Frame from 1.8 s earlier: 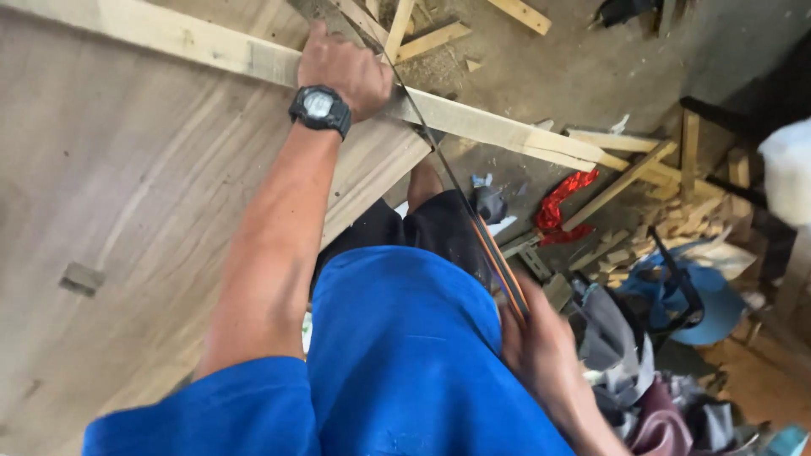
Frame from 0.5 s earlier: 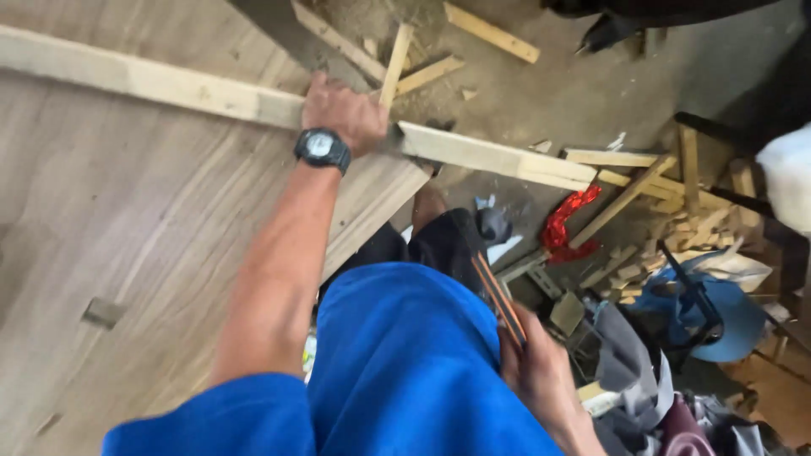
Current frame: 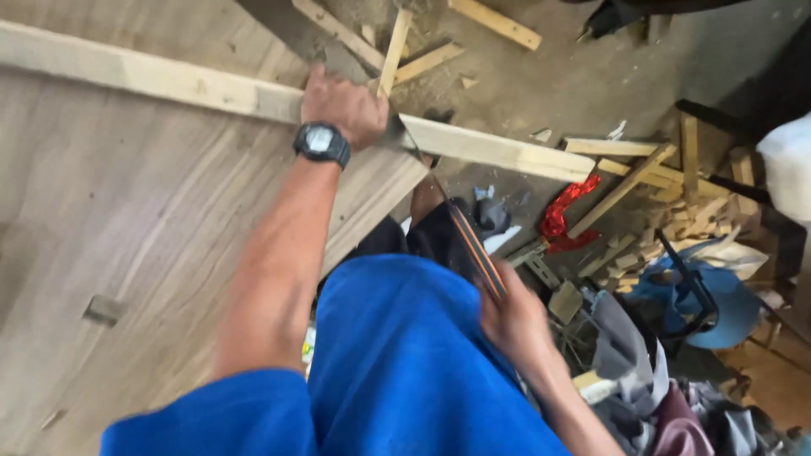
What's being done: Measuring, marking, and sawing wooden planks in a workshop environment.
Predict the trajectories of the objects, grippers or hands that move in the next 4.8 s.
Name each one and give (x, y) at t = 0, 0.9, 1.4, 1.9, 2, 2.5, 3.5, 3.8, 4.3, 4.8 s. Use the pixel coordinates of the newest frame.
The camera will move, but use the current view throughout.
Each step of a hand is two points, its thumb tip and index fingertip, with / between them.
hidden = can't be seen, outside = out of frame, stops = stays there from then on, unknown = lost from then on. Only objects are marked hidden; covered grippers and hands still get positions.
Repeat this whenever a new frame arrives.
hand saw with orange handle: (441, 190) (416, 161) (393, 112) (405, 143) (400, 137) (396, 126) (397, 138) (409, 151) (393, 120) (391, 136)
long pale wooden plank: (228, 92) (218, 98) (228, 88) (231, 107) (228, 98) (228, 100) (236, 108) (224, 98) (233, 98) (224, 102)
right hand: (475, 280)/(479, 255) (461, 249)/(456, 226) (438, 213)/(445, 204) (445, 223)/(446, 209) (444, 229)/(446, 208) (441, 216)/(450, 211) (443, 228)/(446, 210) (453, 244)/(457, 234) (439, 217)/(440, 200) (438, 220)/(444, 212)

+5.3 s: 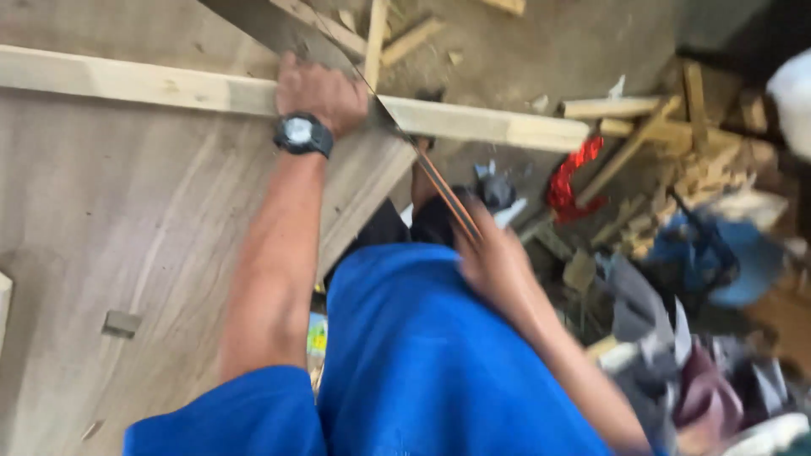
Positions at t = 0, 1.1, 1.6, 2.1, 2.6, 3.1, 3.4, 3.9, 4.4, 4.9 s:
hand saw with orange handle: (405, 137) (399, 140) (431, 176) (448, 222) (392, 137) (395, 132) (398, 145) (379, 104) (376, 101) (408, 144)
long pale wooden plank: (209, 91) (230, 112) (227, 100) (222, 109) (226, 111) (215, 107) (221, 115) (222, 101) (213, 103) (221, 109)
left hand: (363, 92)/(344, 103) (371, 105)/(352, 117) (371, 103)/(354, 111) (369, 101)/(345, 120) (370, 101)/(345, 118) (365, 99)/(341, 111) (370, 101)/(347, 115) (366, 99)/(347, 115) (367, 90)/(349, 122) (373, 99)/(350, 124)
right hand: (464, 256)/(467, 227) (453, 243)/(459, 222) (479, 279)/(482, 257) (490, 296)/(480, 265) (434, 220)/(445, 213) (449, 224)/(453, 215) (449, 218)/(450, 199) (426, 191)/(436, 179) (419, 177)/(431, 172) (461, 225)/(474, 222)

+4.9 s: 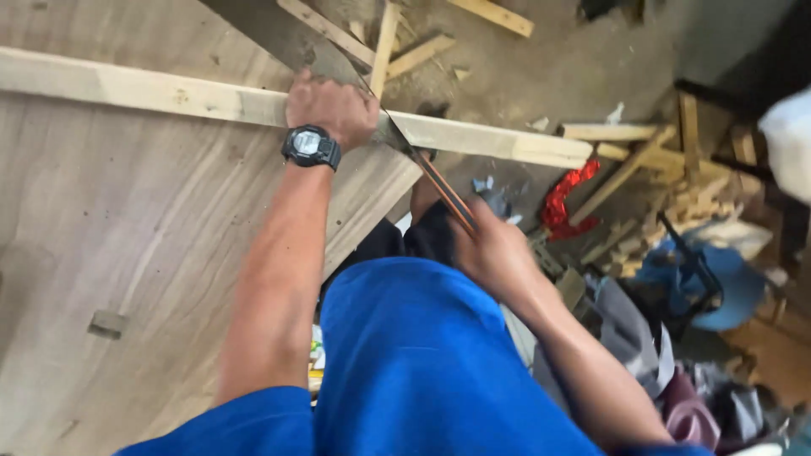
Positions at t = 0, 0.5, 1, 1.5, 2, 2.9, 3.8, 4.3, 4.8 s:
hand saw with orange handle: (408, 144) (391, 117) (402, 126) (404, 118) (516, 190) (551, 224) (290, 239) (260, 245) (262, 243)
long pale wooden plank: (215, 101) (216, 98) (213, 104) (197, 94) (164, 91) (116, 138) outside outside outside
left hand: (374, 95)/(349, 120) (365, 92)/(342, 113) (364, 87)/(338, 107) (359, 100)/(335, 109) (353, 85)/(328, 116) (420, 178)/(421, 158) outside outside outside
right hand: (459, 229)/(472, 226) (448, 208)/(449, 195) (454, 197)/(462, 198) (443, 202)/(444, 178) (529, 259)/(534, 262) (541, 271)/(547, 268) (374, 282)/(356, 254) (358, 273)/(333, 266) outside/(264, 438)

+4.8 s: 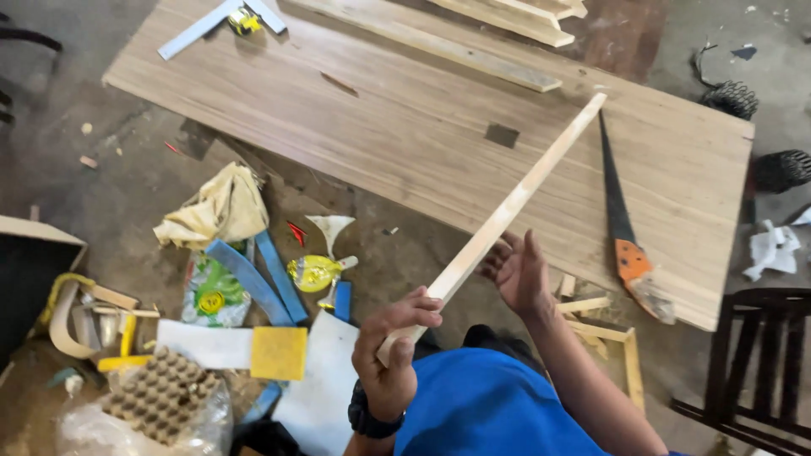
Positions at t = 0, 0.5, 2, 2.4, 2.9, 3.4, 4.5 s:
long pale wooden plank: (507, 213) (486, 125) outside outside outside outside hidden
square-ended pale wooden plank: hidden hidden outside outside outside (399, 64) (369, 192)
left hand: (403, 338)/(418, 314) (378, 283)/(372, 258) (409, 105)/(405, 88) (409, 102)/(406, 85) (410, 106)/(406, 87) (389, 69)/(388, 70) (353, 186)/(359, 195)
right hand: (531, 230)/(491, 231) (471, 118)/(478, 118) outside outside outside (466, 140)/(467, 167) (528, 272)/(546, 289)

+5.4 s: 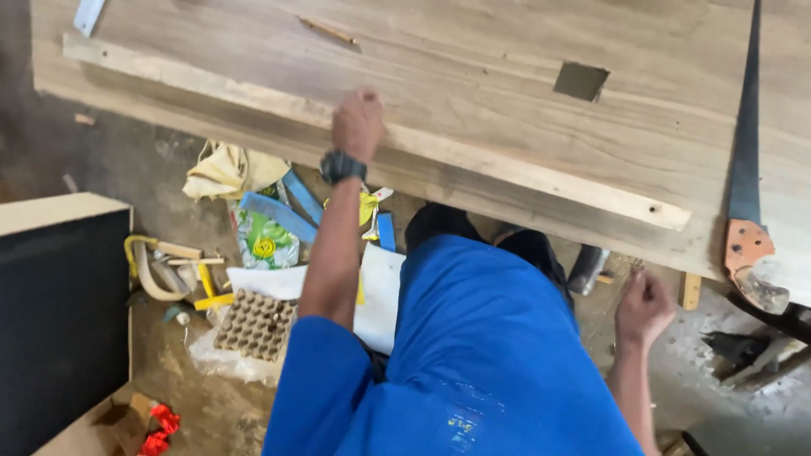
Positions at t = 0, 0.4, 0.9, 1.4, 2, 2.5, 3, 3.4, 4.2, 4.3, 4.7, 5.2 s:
grayish plank with mitered ends: outside outside outside outside outside outside outside (432, 135) (444, 151) (442, 153) (450, 151) (429, 155)
orange pencil: (329, 33) (329, 33) (329, 33) outside (562, 201) (569, 324) (550, 392) (629, 351) (667, 351) (664, 350) (625, 252) hidden
left hand: (374, 101)/(377, 100) (377, 29)/(371, 11) outside outside (545, 189)/(558, 179) (544, 8)/outside (631, 15)/outside (562, 193)/(568, 153) (544, 198)/(549, 168) (543, 197)/(547, 168) (546, 199)/(555, 169) (445, 167)/(464, 133)
right hand: (639, 273)/(634, 273) (556, 326)/(551, 333) (505, 356)/(498, 360) (540, 334)/(529, 339) (565, 208)/(558, 207) (597, 323)/(592, 320) (581, 386)/(570, 393) (629, 342)/(622, 343) (666, 346)/(660, 344) (664, 342)/(657, 344) (614, 252)/(628, 233) (605, 215)/(610, 187)

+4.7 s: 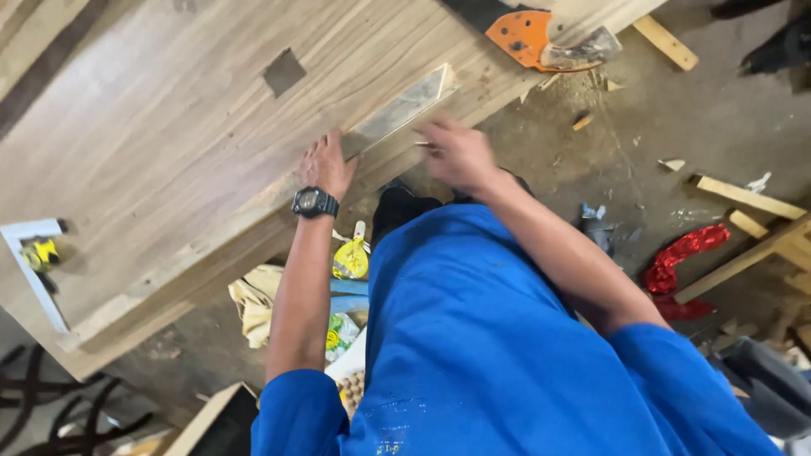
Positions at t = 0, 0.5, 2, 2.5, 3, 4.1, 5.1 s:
grayish plank with mitered ends: (264, 203) (255, 218) (270, 201) (270, 205) (270, 204) (260, 209) (241, 219)
orange pencil: (427, 144) hidden (373, 127) (373, 132) (374, 134) (374, 135) (374, 127)
left hand: (358, 161)/(338, 137) (288, 208)/(271, 177) (247, 234)/(229, 214) (247, 236)/(228, 219) (242, 239)/(226, 219) (247, 237)/(229, 219) (224, 236)/(231, 214)
right hand: (426, 150)/(415, 129) (387, 134)/(367, 114) (379, 124)/(383, 114) (379, 127)/(382, 118) (378, 127)/(378, 120) (385, 125)/(378, 119) (391, 128)/(378, 112)

